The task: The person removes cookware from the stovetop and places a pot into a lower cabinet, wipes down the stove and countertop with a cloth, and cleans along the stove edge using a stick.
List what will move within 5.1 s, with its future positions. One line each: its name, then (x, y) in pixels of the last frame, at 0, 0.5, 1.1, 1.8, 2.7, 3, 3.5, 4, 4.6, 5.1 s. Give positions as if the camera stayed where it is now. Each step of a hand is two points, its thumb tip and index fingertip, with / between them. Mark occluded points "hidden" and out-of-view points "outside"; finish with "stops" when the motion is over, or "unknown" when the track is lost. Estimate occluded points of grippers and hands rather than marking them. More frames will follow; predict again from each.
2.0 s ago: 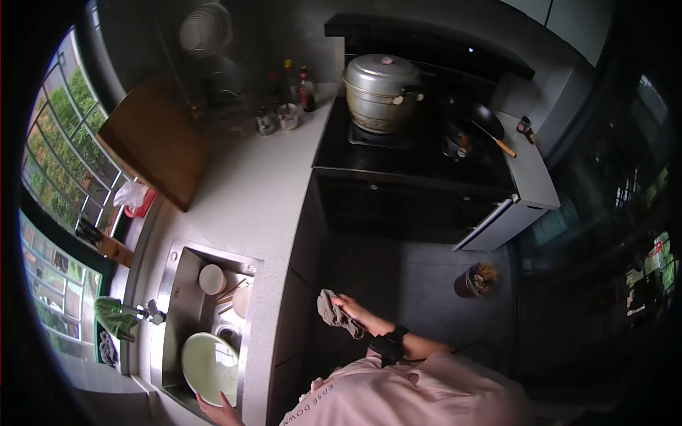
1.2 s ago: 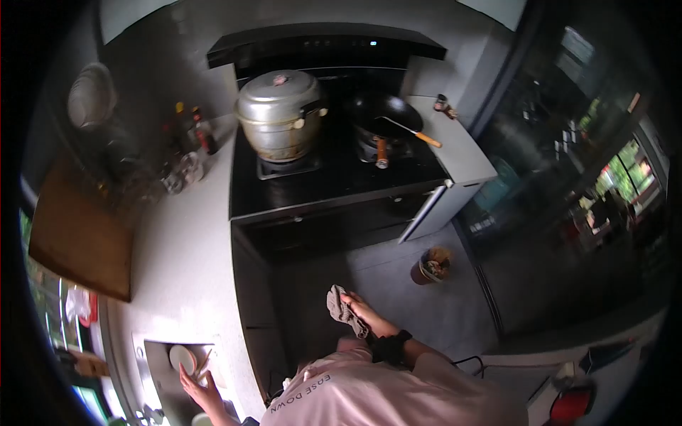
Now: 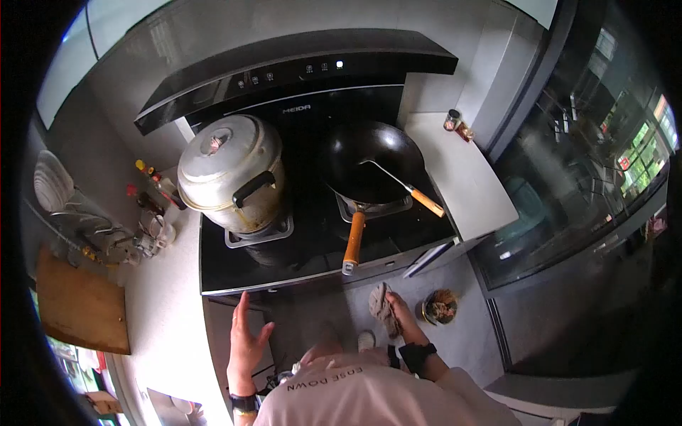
grey-brown cleaning cloth: (382, 306) (397, 291) (424, 269) (447, 302) (442, 402) (452, 403) (456, 395) (459, 392) (452, 385) (421, 359)
black wok with wooden handle: (371, 163) (371, 163) (372, 164) (390, 178) (490, 304) (468, 304) (449, 306) stops
metal spatula with wooden handle: (404, 186) (404, 186) (403, 187) (424, 211) (473, 356) (462, 337) (445, 333) (439, 334) (442, 324) (442, 324)
left hand: (270, 327)/(244, 294) (327, 263)/(314, 237) (370, 233)/(363, 239) (370, 266)/(364, 266) (434, 361)/(429, 354) (430, 353)/(425, 350) (418, 345)/(413, 342) (412, 348)/(401, 342) (409, 354)/(400, 343) (344, 360)/(333, 349)
right hand: (388, 295)/(380, 296) (405, 277)/(397, 277) (429, 256)/(421, 261) (454, 292)/(444, 291) (450, 392)/(441, 391) (459, 396)/(452, 397) (461, 385)/(454, 387) (460, 380)/(453, 383) (462, 380)/(450, 381) (430, 350)/(425, 346)

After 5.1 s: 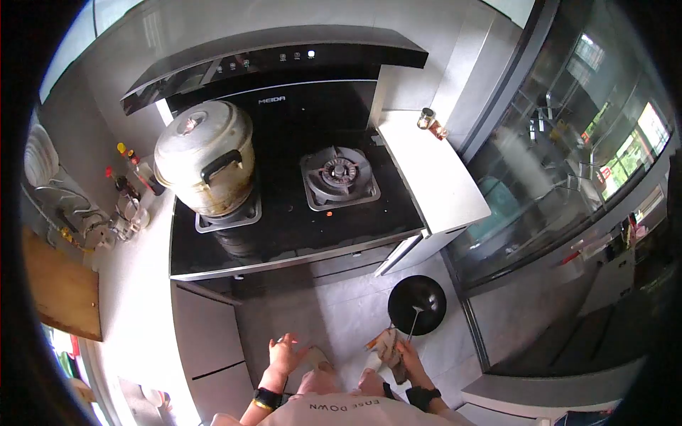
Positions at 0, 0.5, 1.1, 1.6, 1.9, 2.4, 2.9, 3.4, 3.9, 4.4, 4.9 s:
grey-brown cleaning cloth: (389, 351) (373, 318) (411, 192) (393, 189) (366, 210) (395, 159) (348, 137) (364, 140) (383, 177) (383, 192) (379, 202)
left hand: (307, 349)/(296, 337) (228, 337)/(226, 336) (244, 301)/(240, 296) (256, 280)/(247, 267) (256, 274)/(244, 252) (293, 262)/(279, 235) (329, 257)/(305, 233) (322, 257)/(306, 232) (326, 260)/(307, 234) (326, 261)/(306, 236) unknown
right hand: (398, 342)/(393, 339) (385, 303)/(378, 300) (413, 187)/(416, 181) (397, 194)/(397, 184) (368, 221)/(370, 207) (401, 163)/(398, 149) (356, 134)/(345, 131) (372, 139)/(362, 137) (393, 170)/(382, 169) (390, 199)/(383, 186) (388, 207)/(380, 195)

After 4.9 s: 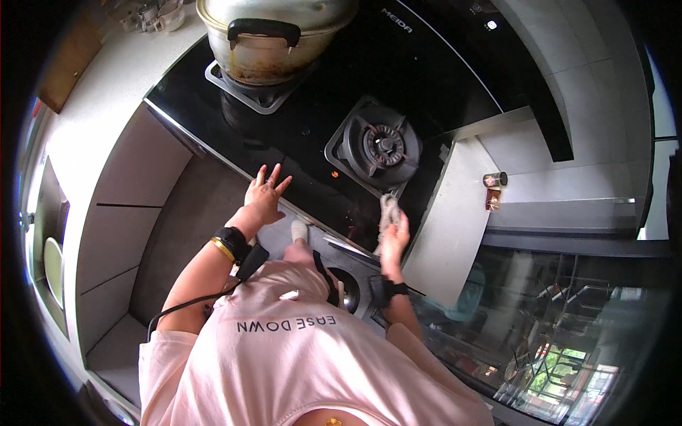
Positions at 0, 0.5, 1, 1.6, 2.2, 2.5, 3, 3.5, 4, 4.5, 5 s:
grey-brown cleaning cloth: (388, 213) (392, 224) (392, 224) (410, 227) (451, 140) (415, 120) (420, 175) (416, 201) (359, 205) (368, 225) (323, 176)
right hand: (390, 226)/(395, 209) (389, 234)/(401, 219) (388, 234)/(401, 217) (411, 235)/(421, 223) (457, 147)/(459, 133) (428, 125)/(417, 116) (426, 177)/(421, 167) (423, 210)/(420, 195) (362, 220)/(370, 202) (369, 233)/(379, 226) (326, 178)/(336, 173)

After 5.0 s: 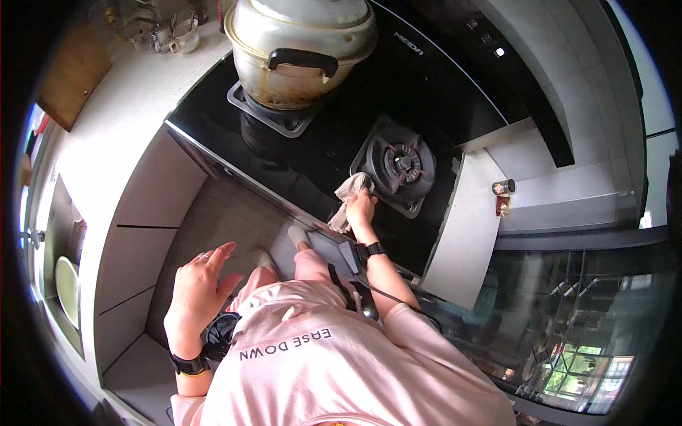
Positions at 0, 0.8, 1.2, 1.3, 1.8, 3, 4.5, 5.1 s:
grey-brown cleaning cloth: (350, 195) (379, 130) (402, 78) (380, 69) hidden (325, 135) (358, 187) (325, 186)
left hand: (238, 277)/(231, 246) (249, 234)/(248, 200) (290, 197)/(286, 151) (295, 201)/(290, 152) (303, 203)/(290, 154) (294, 207)/(285, 155) (312, 218)/(308, 190) (292, 209)/(291, 186)
right hand: (353, 197)/(362, 191) (391, 125)/(392, 112) (411, 83)/(408, 72) (384, 73)/(385, 65) (330, 51)/(327, 46) (335, 147)/(327, 134) (367, 187)/(364, 173) (315, 197)/(316, 189)

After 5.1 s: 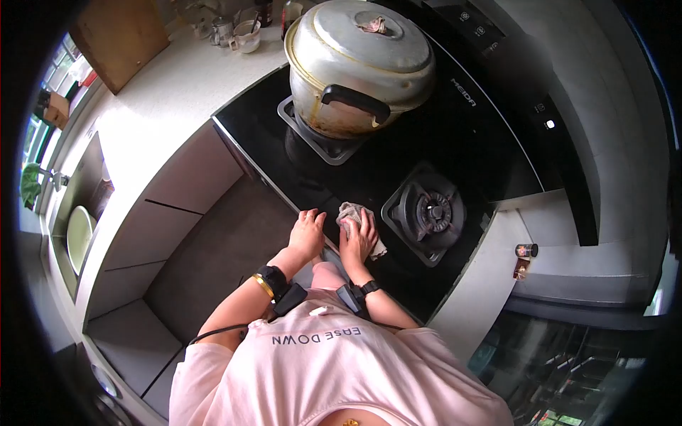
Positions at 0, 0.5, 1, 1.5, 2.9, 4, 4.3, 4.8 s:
grey-brown cleaning cloth: (355, 220) (374, 193) (300, 190) (81, 197) (44, 197) (36, 204) (57, 199) (55, 209)
left hand: (318, 234)/(322, 213) (299, 227)/(301, 209) (259, 232)/(256, 216) (150, 261)/(141, 251) (63, 242)/(55, 235) (35, 214)/(32, 203) (47, 210)/(46, 202) (46, 219)/(44, 210)
right hand: (342, 228)/(345, 221) (371, 199)/(376, 195) (310, 186)/(309, 171) (81, 189)/(77, 179) (38, 183)/(37, 178) unknown

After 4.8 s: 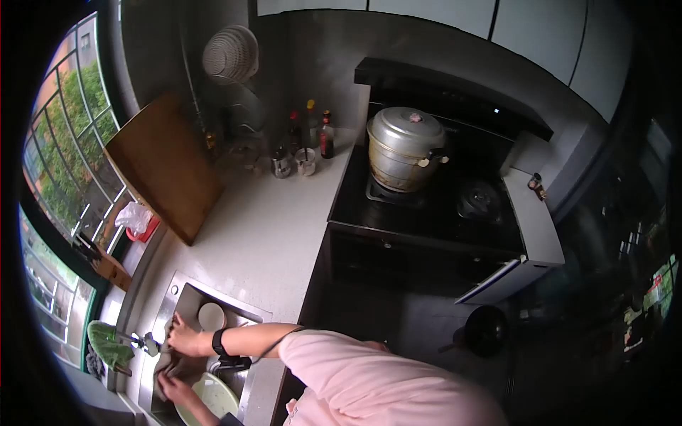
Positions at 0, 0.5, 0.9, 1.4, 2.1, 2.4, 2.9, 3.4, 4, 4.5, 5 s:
grey-brown cleaning cloth: (181, 364) (182, 373) (200, 375) (205, 402) (239, 374) (240, 379) (242, 388) (248, 298) (277, 262) stops
large aluminium steamer pot with lid: (406, 148) (406, 148) (406, 148) (406, 148) (406, 148) (406, 145) (400, 143) (378, 173) (384, 229) (374, 251) (399, 270)
left hand: (167, 380)/(157, 371) (168, 383)/(159, 375) (175, 383)/(168, 375) (186, 409)/(176, 407) (222, 391)/(211, 386) (225, 396)/(214, 390) (228, 401)/(216, 396) (231, 301)/(222, 294) (287, 290)/(281, 292) (311, 342)/(300, 340) (317, 415)/(310, 413)
right hand: (171, 349)/(167, 342) (186, 364)/(181, 357) (193, 358)/(191, 355) (312, 259)/(308, 241) (437, 140)/(427, 158) (430, 147)/(426, 153) (437, 152)/(432, 157) (443, 195)/(432, 194) (462, 248)/(452, 244) (460, 242)/(453, 245) (487, 281)/(477, 276)

